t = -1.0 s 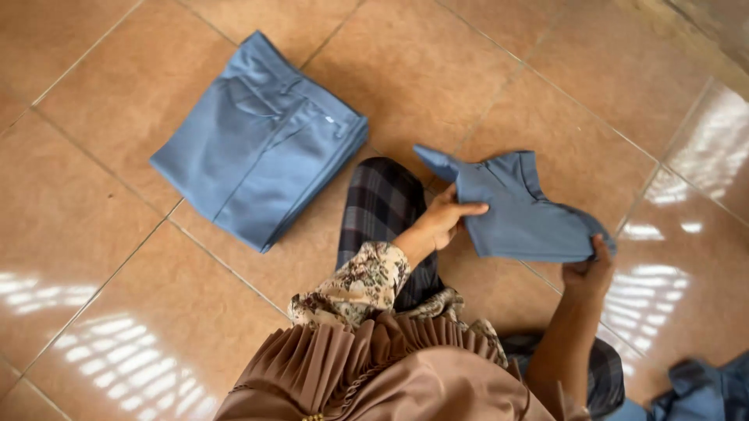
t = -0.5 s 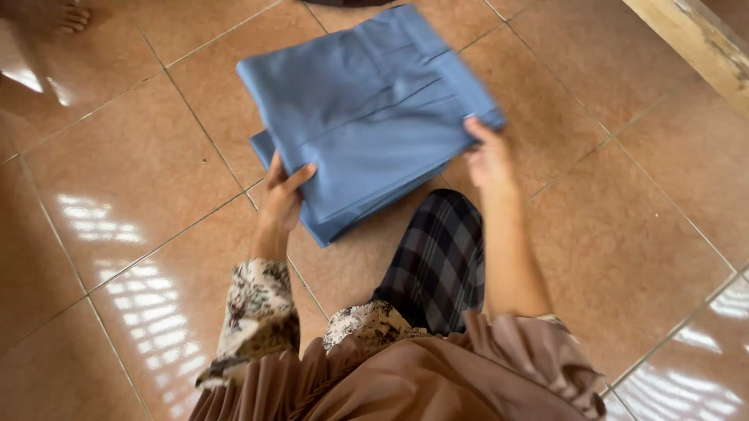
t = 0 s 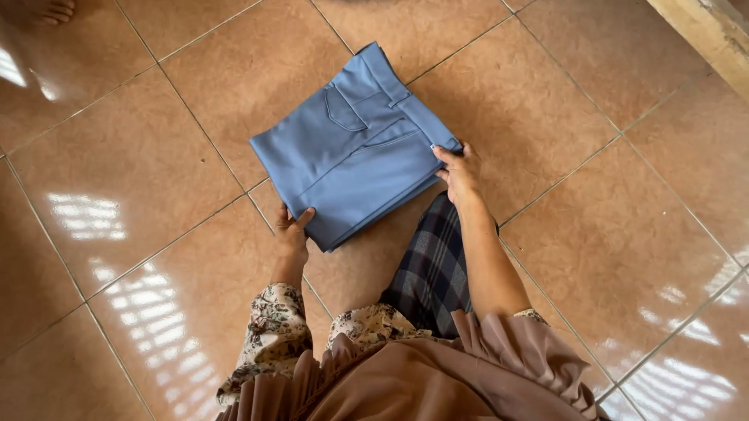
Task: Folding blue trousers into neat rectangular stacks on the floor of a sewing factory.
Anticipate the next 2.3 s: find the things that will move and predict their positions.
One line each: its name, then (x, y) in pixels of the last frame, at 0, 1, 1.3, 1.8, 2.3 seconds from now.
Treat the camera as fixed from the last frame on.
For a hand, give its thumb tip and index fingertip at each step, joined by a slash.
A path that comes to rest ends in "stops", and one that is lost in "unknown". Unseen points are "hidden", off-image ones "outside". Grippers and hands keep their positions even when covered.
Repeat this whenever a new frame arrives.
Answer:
folded blue trousers: (353, 146) (373, 122) (373, 122) (373, 122) hidden
left hand: (312, 209)/(287, 195) (459, 144)/(450, 112) (543, 184)/(548, 155) (672, 360)/(698, 340) outside
right hand: (433, 147)/(453, 137) (488, 160)/(514, 132) (553, 199)/(589, 181) (674, 380)/(714, 392) outside

